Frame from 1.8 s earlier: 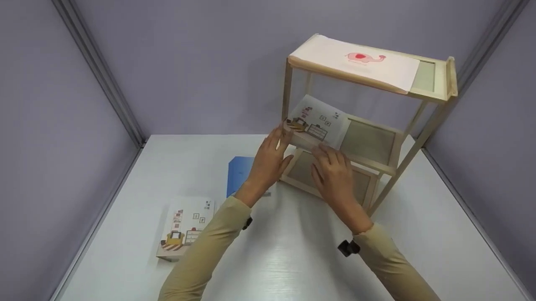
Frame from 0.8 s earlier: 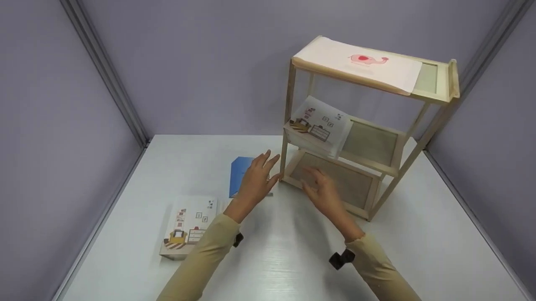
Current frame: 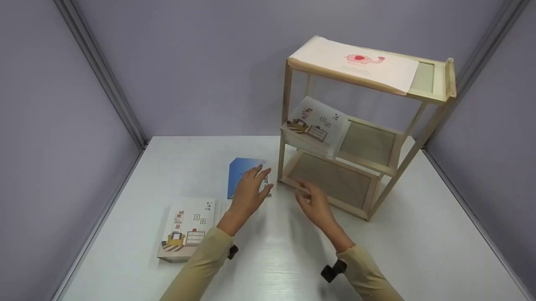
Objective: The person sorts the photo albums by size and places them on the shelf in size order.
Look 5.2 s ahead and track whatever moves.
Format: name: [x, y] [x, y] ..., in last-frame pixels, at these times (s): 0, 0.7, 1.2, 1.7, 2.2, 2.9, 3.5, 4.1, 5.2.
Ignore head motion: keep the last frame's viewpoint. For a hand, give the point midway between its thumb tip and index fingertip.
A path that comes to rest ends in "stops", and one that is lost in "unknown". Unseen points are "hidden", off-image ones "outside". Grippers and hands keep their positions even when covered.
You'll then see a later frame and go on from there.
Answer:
left hand: [273, 176] [264, 183] [258, 190] [252, 198] [245, 206] [225, 213] [215, 218] [202, 221] [175, 229]
right hand: [294, 184] [288, 193] [278, 202] [272, 212] [263, 223] [249, 232] [241, 235] [234, 238] [225, 238]

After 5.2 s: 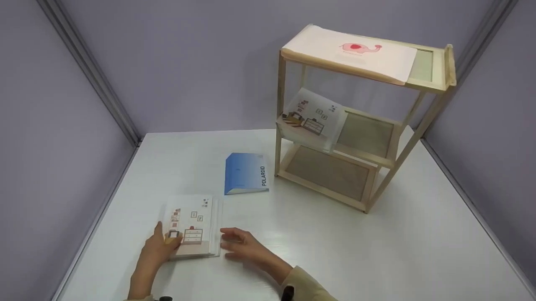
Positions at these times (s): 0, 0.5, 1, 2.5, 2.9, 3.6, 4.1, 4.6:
white photo album with furniture illustration: [190, 226] [191, 226] [192, 226] [196, 229] [200, 228] [206, 223] [213, 221] [220, 217]
left hand: [172, 227] [172, 229] [172, 230] [176, 235] [180, 235] [186, 232] [195, 230] [200, 227]
right hand: [223, 235] [223, 235] [225, 234] [226, 236] [226, 238] [233, 232] [240, 231] [246, 230]

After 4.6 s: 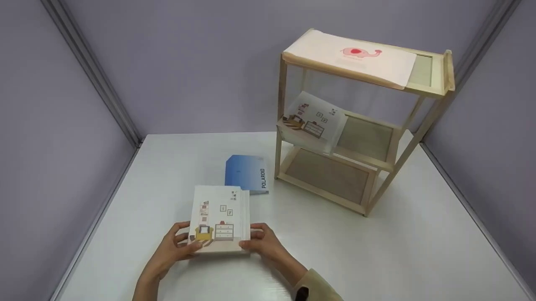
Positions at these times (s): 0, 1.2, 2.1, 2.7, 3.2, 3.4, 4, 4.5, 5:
white photo album with furniture illustration: [219, 219] [230, 213] [235, 208] [238, 204] [239, 202] [241, 201] [245, 198] [249, 195] [254, 193]
left hand: [200, 229] [210, 224] [215, 220] [218, 217] [218, 216] [219, 215] [223, 213] [227, 210] [231, 208]
right hand: [245, 232] [256, 227] [262, 222] [265, 219] [267, 218] [268, 217] [273, 215] [278, 212] [282, 211]

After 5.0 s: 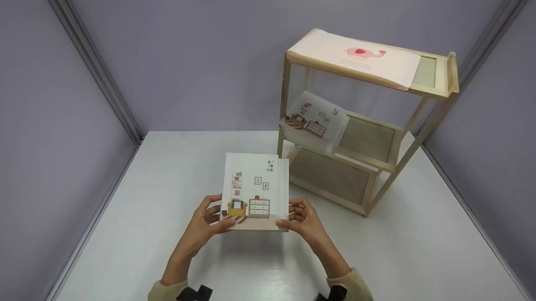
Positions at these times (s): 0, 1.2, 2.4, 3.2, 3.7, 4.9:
white photo album with furniture illustration: [255, 191] [265, 189] [279, 184] [288, 183] [296, 183] [313, 181]
left hand: [232, 206] [241, 204] [252, 200] [260, 198] [268, 196] [285, 191]
right hand: [283, 210] [293, 209] [306, 207] [314, 208] [321, 207] [337, 207]

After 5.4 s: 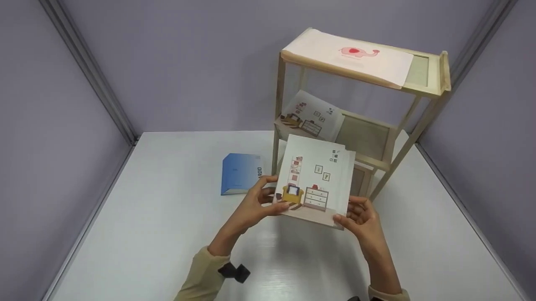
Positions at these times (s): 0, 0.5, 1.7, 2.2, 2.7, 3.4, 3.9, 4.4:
white photo album with furniture illustration: [315, 181] [320, 180] [331, 180] [339, 179] [343, 178] [349, 175] [351, 174] [351, 171]
left hand: [286, 190] [291, 190] [300, 188] [307, 185] [311, 182] [316, 177] [319, 177] [318, 173]
right hand: [339, 206] [344, 205] [354, 206] [361, 207] [364, 204] [370, 201] [372, 200] [373, 197]

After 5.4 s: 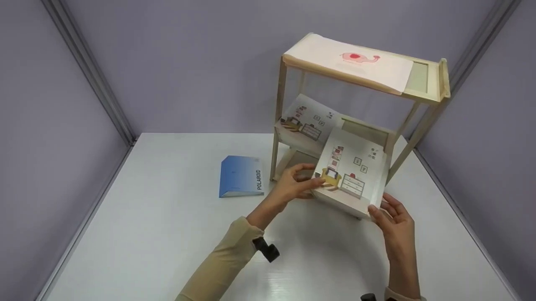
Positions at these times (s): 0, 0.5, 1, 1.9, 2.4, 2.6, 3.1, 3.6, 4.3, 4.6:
white photo album with furniture illustration: [352, 171] [352, 169] [353, 167] [354, 162] [354, 160] [355, 158] stops
left hand: [319, 172] [320, 170] [321, 167] [322, 162] [321, 159] [321, 159] [323, 156] [324, 166] [328, 171] [329, 170]
right hand: [374, 198] [375, 195] [376, 192] [377, 189] [377, 186] [377, 185] [378, 186] [369, 188] [364, 187] [364, 186]

